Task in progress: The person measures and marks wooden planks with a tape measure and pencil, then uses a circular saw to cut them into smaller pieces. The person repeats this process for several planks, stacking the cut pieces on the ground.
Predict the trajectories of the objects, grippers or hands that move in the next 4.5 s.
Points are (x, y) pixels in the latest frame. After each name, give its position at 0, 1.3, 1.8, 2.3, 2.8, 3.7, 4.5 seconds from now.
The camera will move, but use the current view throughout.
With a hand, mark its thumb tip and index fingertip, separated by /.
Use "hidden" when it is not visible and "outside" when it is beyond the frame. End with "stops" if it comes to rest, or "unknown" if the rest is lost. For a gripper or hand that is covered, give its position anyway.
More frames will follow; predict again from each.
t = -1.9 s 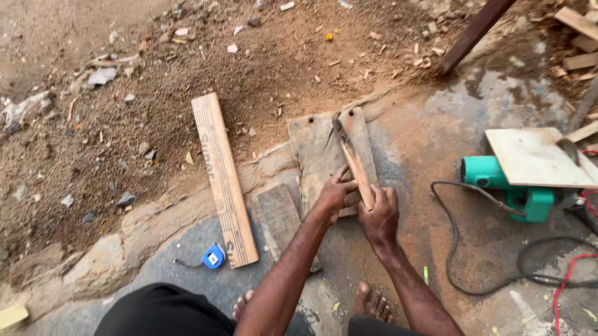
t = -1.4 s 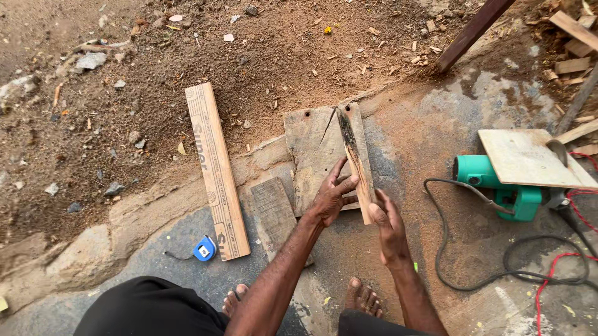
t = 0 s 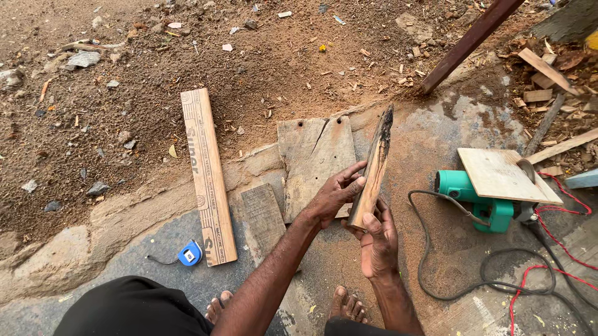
dark split plank with a rotten edge: (373, 170) (323, 176) (330, 171) (345, 168) (254, 140) (288, 190) (375, 191)
small grey weathered plank: (266, 226) (266, 226) (266, 226) (266, 226) (266, 226) (309, 195) (381, 256)
left hand: (363, 180)/(365, 162) (314, 153)/(341, 154) (319, 152)/(334, 154) (327, 154)/(333, 155) (247, 146)/(252, 135) (286, 181)/(307, 183) (361, 221)/(371, 226)
right hand: (368, 217)/(370, 194) (344, 244)/(349, 206) (350, 235)/(358, 204) (366, 211)/(381, 187) (272, 264)/(295, 231) (315, 250)/(336, 213) (385, 271)/(394, 255)

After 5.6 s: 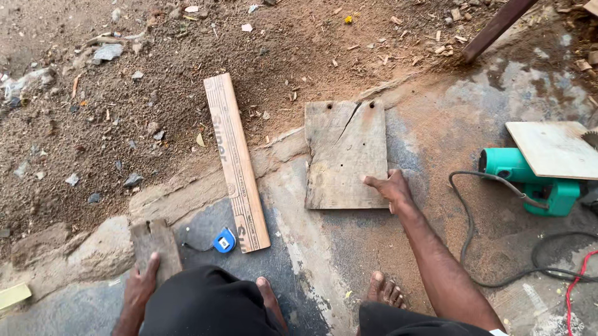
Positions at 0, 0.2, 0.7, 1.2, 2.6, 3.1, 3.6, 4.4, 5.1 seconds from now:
dark split plank with a rotten edge: hidden hidden (172, 280) (172, 280) hidden (162, 260) (167, 264) (208, 182) (360, 142)
small grey weathered plank: (157, 257) (155, 271) (152, 292) (152, 292) (152, 292) (150, 278) (157, 285) (192, 179) (336, 155)
wide cracked board with two holes: (347, 155) (344, 156) (343, 155) (323, 170) (424, 167) hidden hidden (369, 241) (435, 258)
long printed plywood strip: (236, 163) (236, 163) (236, 163) (236, 163) (301, 157) (297, 163) stops
left hand: (156, 254)/(154, 261) (158, 270)/(153, 277) (313, 198)/(305, 193) (289, 174)/(308, 179) (316, 188)/(289, 168) (184, 279)/(129, 279) (184, 279)/(132, 281) (219, 185)/(172, 171) (359, 163)/(323, 140)
right hand: (365, 179)/(384, 176) (373, 180)/(383, 181) (377, 182)/(387, 185) (335, 220)/(336, 189) (481, 217)/(477, 195) unknown

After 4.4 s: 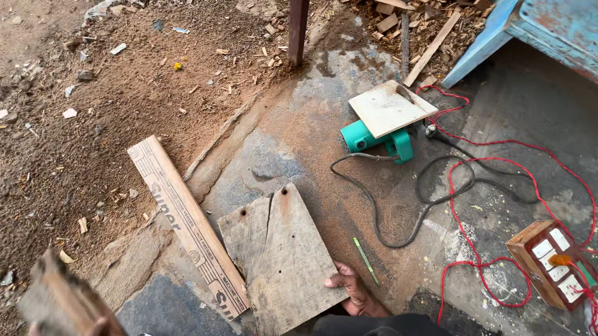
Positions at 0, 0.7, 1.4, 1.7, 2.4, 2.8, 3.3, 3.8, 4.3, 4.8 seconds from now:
dark split plank with a rotten edge: (84, 297) (234, 169) (189, 180) (189, 180) (189, 180) hidden hidden hidden hidden hidden
small grey weathered plank: (58, 306) (218, 191) (279, 267) stops
wide cracked board with two holes: (282, 259) (355, 235) (243, 162) (239, 155) (236, 151) (217, 150) (235, 158) (237, 158) (231, 156) (231, 156)
blue tape measure: outside outside outside outside outside outside outside outside (174, 247) (217, 220)
left hand: (106, 289)/(34, 308) (250, 185)/(204, 181) (210, 228)/(216, 223) (232, 196)/(211, 188) (229, 195)/(214, 189) (218, 198)/(210, 190) (229, 204)/(222, 203) (165, 309)/(136, 323) (169, 246)/(180, 241) (231, 214)/(229, 209)
right hand: (329, 280)/(317, 263) (398, 279)/(390, 255) (288, 182)/(278, 172) (278, 167)/(274, 147) (284, 174)/(288, 156) (259, 194)/(266, 181) (290, 178)/(290, 164) (301, 173)/(296, 169) (292, 193)/(289, 192) (300, 176)/(303, 169)

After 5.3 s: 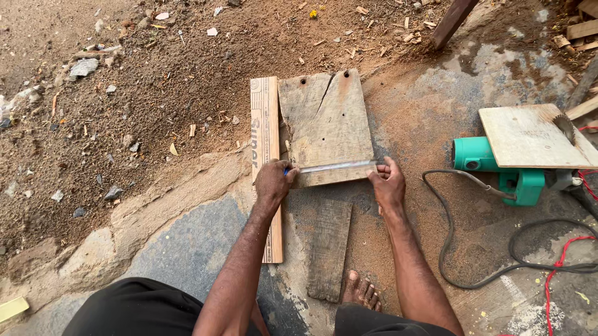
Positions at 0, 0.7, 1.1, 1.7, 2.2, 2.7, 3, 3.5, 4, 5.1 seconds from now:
light green pencil: hidden (408, 274) (415, 232) (390, 168) (375, 178) (359, 180) (359, 178) (358, 178) (363, 177) (362, 139)
left hand: (297, 171)/(291, 169) (299, 176)/(290, 174) (300, 177)/(291, 175) (300, 176)/(292, 173) (299, 176)/(293, 173) (300, 176)/(294, 175) (300, 175)/(294, 175) (300, 175)/(294, 175) (301, 175)/(295, 175) (292, 124)/(286, 126)
right hand: (369, 173)/(383, 158) (408, 289)/(417, 296) (411, 230)/(404, 222) (380, 167)/(372, 163) (361, 174)/(360, 172) (344, 177)/(344, 171) (344, 175)/(345, 171) (340, 174)/(344, 172) (348, 172)/(349, 169) (348, 140)/(346, 136)

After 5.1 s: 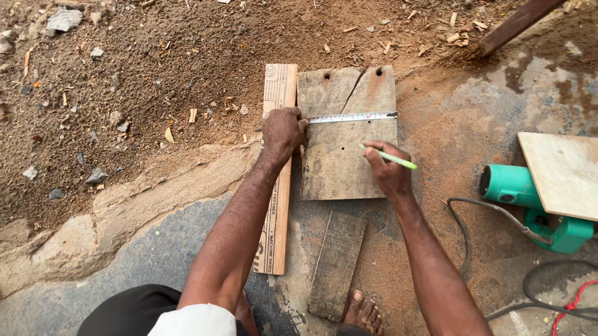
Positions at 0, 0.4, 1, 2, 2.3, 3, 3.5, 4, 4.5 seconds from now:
dark split plank with a rotten edge: hidden hidden hidden hidden hidden (342, 143) (342, 156) hidden hidden
wide cracked board with two holes: (348, 133) (348, 133) (348, 133) (348, 133) (348, 133) (446, 107) (444, 136) (361, 150) (359, 148)
blue tape measure: hidden hidden hidden (212, 171) (203, 236) stops
light green pencil: (391, 157) (374, 129) (373, 128) (437, 268) (451, 275) stops
left hand: (308, 123)/(301, 124) (309, 123)/(301, 123) (310, 122)/(301, 122) (224, 163)/(219, 163) (276, 168)/(277, 177) (361, 170)/(328, 146) (367, 198)/(346, 166) (327, 167)/(303, 156) (336, 175)/(314, 159)
right hand: (370, 152)/(368, 146) (359, 127)/(359, 122) (356, 127)/(358, 123) (418, 263)/(448, 248) (398, 242)/(413, 233) (471, 177)/(465, 149) (479, 207)/(472, 181) (401, 197)/(392, 183) (400, 191)/(392, 180)

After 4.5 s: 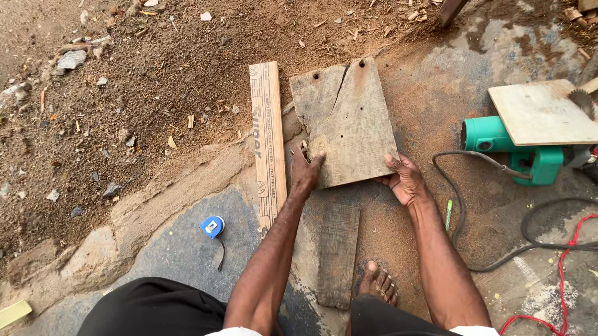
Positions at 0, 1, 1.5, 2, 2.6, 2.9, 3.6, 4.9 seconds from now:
wide cracked board with two holes: (344, 123) (348, 119) (350, 120) (356, 123) stops
long printed plywood strip: (269, 151) (292, 145) (334, 136) (325, 135) (326, 136) (324, 137) (324, 135) (322, 123)
left hand: (326, 151)/(304, 141) (317, 127)/(257, 125) (360, 131)/(312, 115) (347, 139)/(313, 119) (343, 127)/(309, 111) (347, 127)/(308, 100) (342, 120)/(313, 104) (316, 105)/(302, 91)
right hand: (388, 156)/(381, 150) (377, 147)/(378, 134) (380, 156)/(388, 147) (346, 206)/(357, 192) (346, 198)/(355, 186) (346, 199)/(355, 188) (346, 199)/(355, 187) (354, 212)/(357, 204)

